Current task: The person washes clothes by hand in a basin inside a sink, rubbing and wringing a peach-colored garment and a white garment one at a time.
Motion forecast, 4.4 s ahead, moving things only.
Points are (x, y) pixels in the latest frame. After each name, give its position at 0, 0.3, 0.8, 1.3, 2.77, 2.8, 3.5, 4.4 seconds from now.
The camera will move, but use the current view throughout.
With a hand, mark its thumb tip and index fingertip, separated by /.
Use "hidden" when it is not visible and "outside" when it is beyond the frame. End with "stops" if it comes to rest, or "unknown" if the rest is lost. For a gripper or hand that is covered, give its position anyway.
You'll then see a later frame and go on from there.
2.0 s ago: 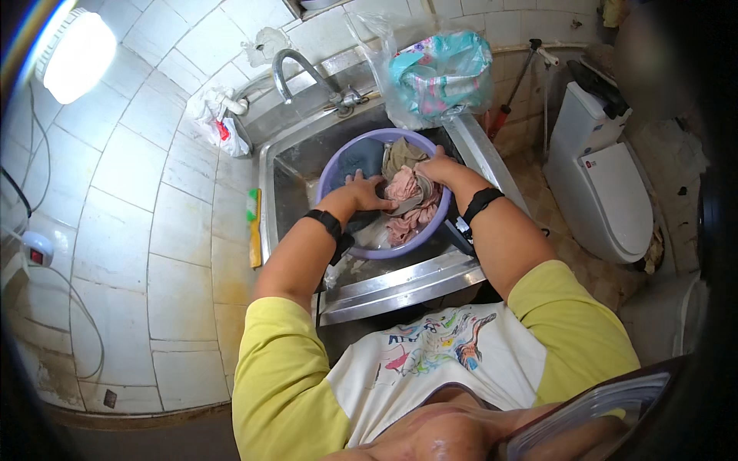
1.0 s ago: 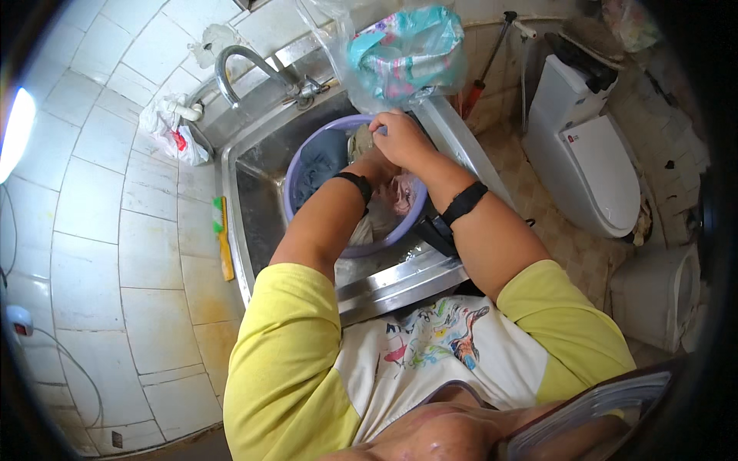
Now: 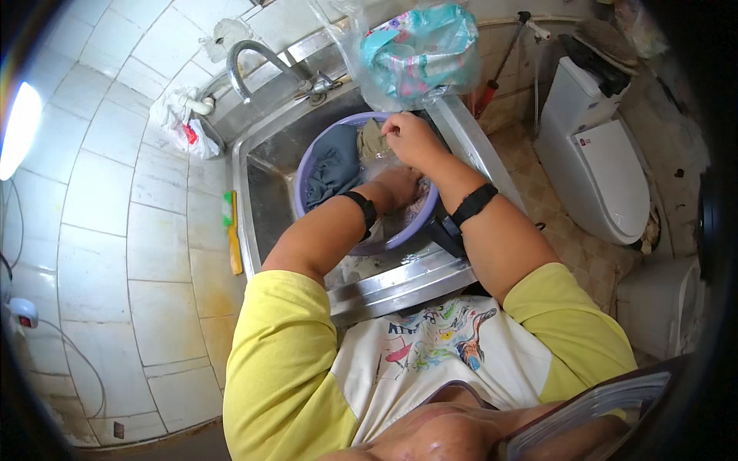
peach-colored garment: (416, 194) (409, 201) (411, 189) (413, 187) (404, 169) (404, 169) (404, 178) (389, 157)
left hand: (416, 193)/(423, 173) (411, 182)/(422, 168) (403, 192)/(410, 162) (406, 209)/(422, 178) (407, 204)/(411, 176) (409, 206)/(414, 177) (412, 163)/(417, 152) (388, 166)/(376, 150)
right hand: (390, 135)/(389, 131) (389, 134)/(387, 129) (388, 130)/(387, 130) (391, 133)/(389, 131) (397, 124)/(397, 119) (397, 125)/(396, 121) (392, 132)/(388, 130) (397, 111)/(394, 109)

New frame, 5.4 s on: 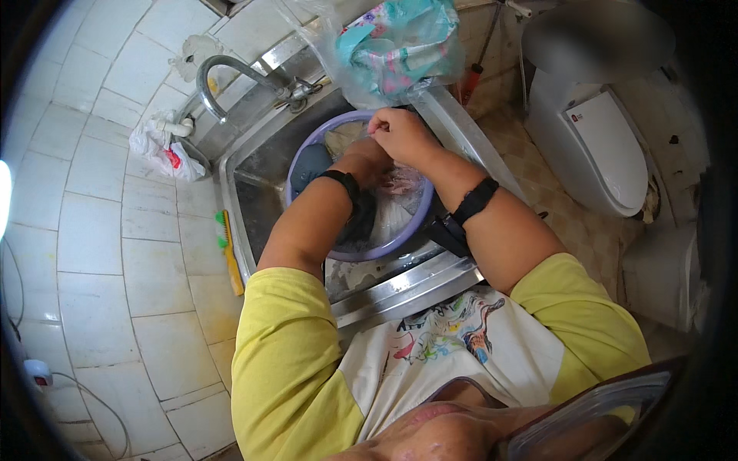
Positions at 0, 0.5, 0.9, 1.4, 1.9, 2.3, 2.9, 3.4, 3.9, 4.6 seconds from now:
peach-colored garment: (400, 181) (398, 173) (384, 168) (377, 173) (411, 174) (411, 174) hidden hidden hidden hidden
white garment with green print: (392, 217) (392, 217) (392, 217) (385, 215) (355, 194) (351, 182) (371, 197) (369, 200) (358, 198) (340, 193)
left hand: (382, 170)/(390, 161) (384, 158)/(388, 144) (385, 204)/(396, 184) (373, 211)/(374, 194) (312, 167)/(297, 164) (292, 160)/(285, 163) (332, 177)/(328, 174) (360, 184)/(349, 171) (327, 169)/(328, 169) (263, 189)/(272, 176)
right hand: (377, 132)/(373, 130) (372, 127)/(368, 127) (369, 132)/(367, 131) (371, 152)/(367, 149) (375, 158)/(362, 152) (373, 147)/(368, 140) (389, 175)/(376, 160) (359, 153)/(366, 154) (357, 135)/(356, 134) (355, 158)/(364, 153)

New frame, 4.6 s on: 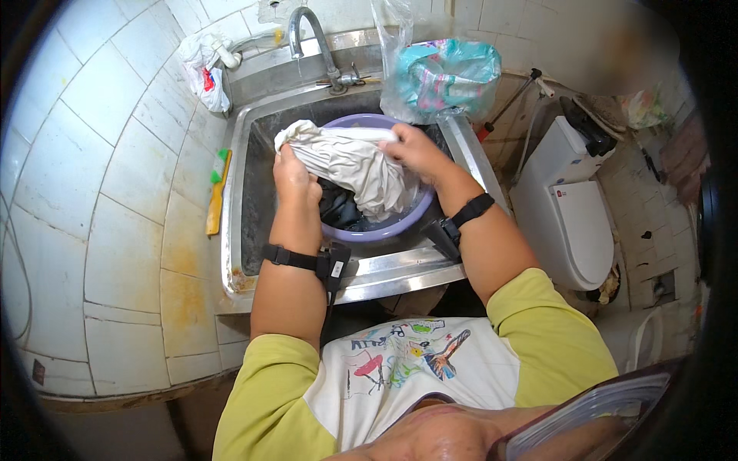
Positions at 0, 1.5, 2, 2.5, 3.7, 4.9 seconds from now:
white garment with green print: (360, 167) (372, 168) (389, 170) (389, 162) (406, 153) (404, 151)
left hand: (284, 141)/(295, 135) (339, 135)/(367, 126) (354, 162)/(354, 137) (331, 145)/(340, 138) (388, 210)/(382, 208) (402, 183)/(385, 149)
right hand: (379, 146)/(386, 147) (374, 193)/(365, 169) (405, 119)/(385, 120) (415, 118)/(399, 116) (427, 106)/(420, 99) (422, 104)/(411, 99)

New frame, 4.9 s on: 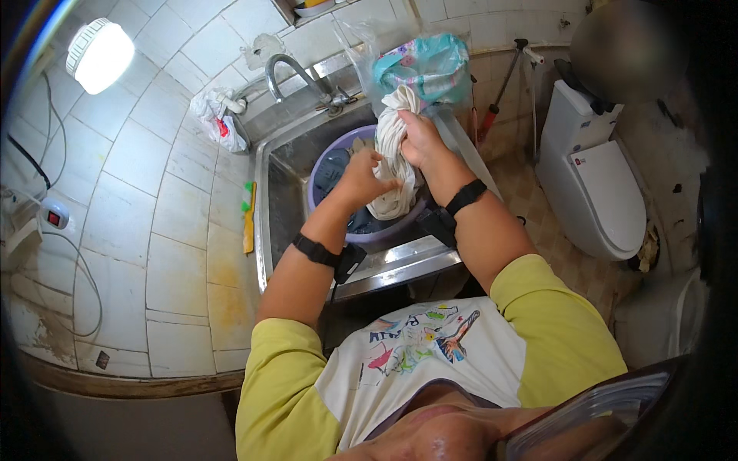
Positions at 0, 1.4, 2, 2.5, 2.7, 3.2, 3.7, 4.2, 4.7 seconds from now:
white garment with green print: (393, 156) (365, 159) (374, 172) (353, 162) (355, 146) (354, 156) (370, 147) (360, 150) (343, 171)
left hand: (397, 185)/(377, 157) (278, 154)/(291, 153) (317, 151)/(326, 152) (281, 108)/(293, 94) (297, 103)/(293, 79) (280, 133)/(271, 108) (374, 179)/(354, 144) (313, 134)/(333, 130) (305, 140)/(322, 136)
right hand: (400, 109)/(390, 106) (420, 91)/(411, 93) (398, 106)/(390, 108) (378, 175)/(382, 149) (355, 177)/(366, 146) (384, 128)/(373, 127) (357, 99)/(337, 105) (375, 96)/(376, 97) (380, 176)/(374, 177)

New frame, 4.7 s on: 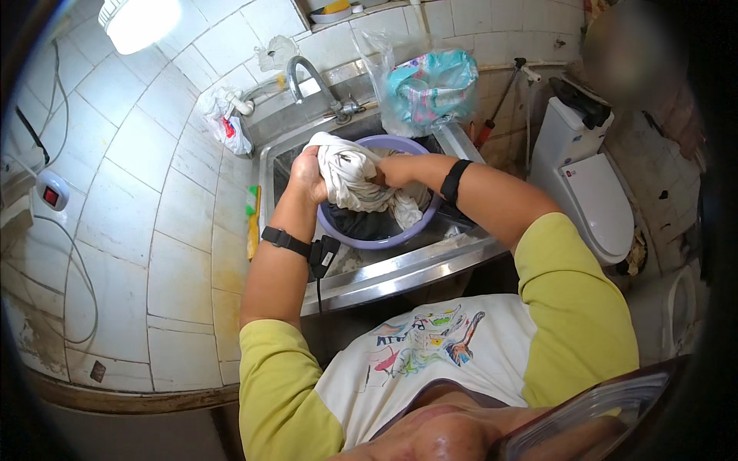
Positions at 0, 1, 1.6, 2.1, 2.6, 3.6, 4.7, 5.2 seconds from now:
white garment with green print: (357, 176) (389, 158) (378, 177) (372, 176) (373, 175) (367, 115) (388, 163) (358, 170)
left hand: (324, 142)/(343, 139) (355, 169)/(327, 145) (346, 126)/(352, 137) (341, 158)/(341, 156) (332, 124)/(350, 128) (228, 96)/(251, 81) (369, 137)/(373, 138) (298, 118)/(316, 110)
right hand: (392, 184)/(385, 184) (375, 83)/(383, 92) (382, 157)/(378, 126) (403, 139)/(398, 142) (406, 139)/(399, 126) (424, 32)/(407, 24) (393, 88)/(394, 82) (402, 129)/(400, 133)

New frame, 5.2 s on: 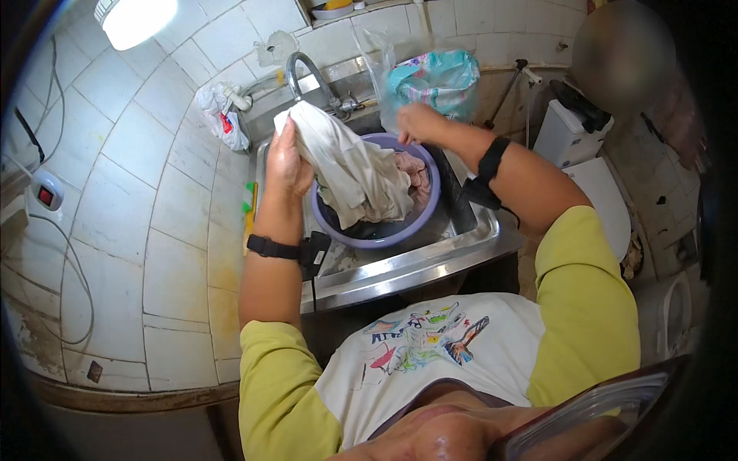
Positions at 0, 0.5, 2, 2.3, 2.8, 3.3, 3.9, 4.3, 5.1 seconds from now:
white garment with green print: (352, 171) (349, 166) (346, 174) (346, 175) (356, 157) (370, 191) (363, 192) (358, 193) (382, 193)
left hand: (292, 119)/(310, 110) (283, 120)/(299, 108) (274, 126)/(290, 115) (267, 136)/(278, 127) (282, 141)/(284, 141) (386, 239)/(402, 206) (364, 232)/(384, 206) (370, 226)/(381, 218) (379, 188)/(380, 180)
right hand: (396, 129)/(394, 133) (383, 144)/(384, 146) (361, 172)/(360, 173) (376, 124)/(382, 127) (367, 76)/(367, 81) (416, 218)/(399, 191) (412, 216)/(389, 202) (402, 218)/(393, 214) (379, 157)/(378, 151)

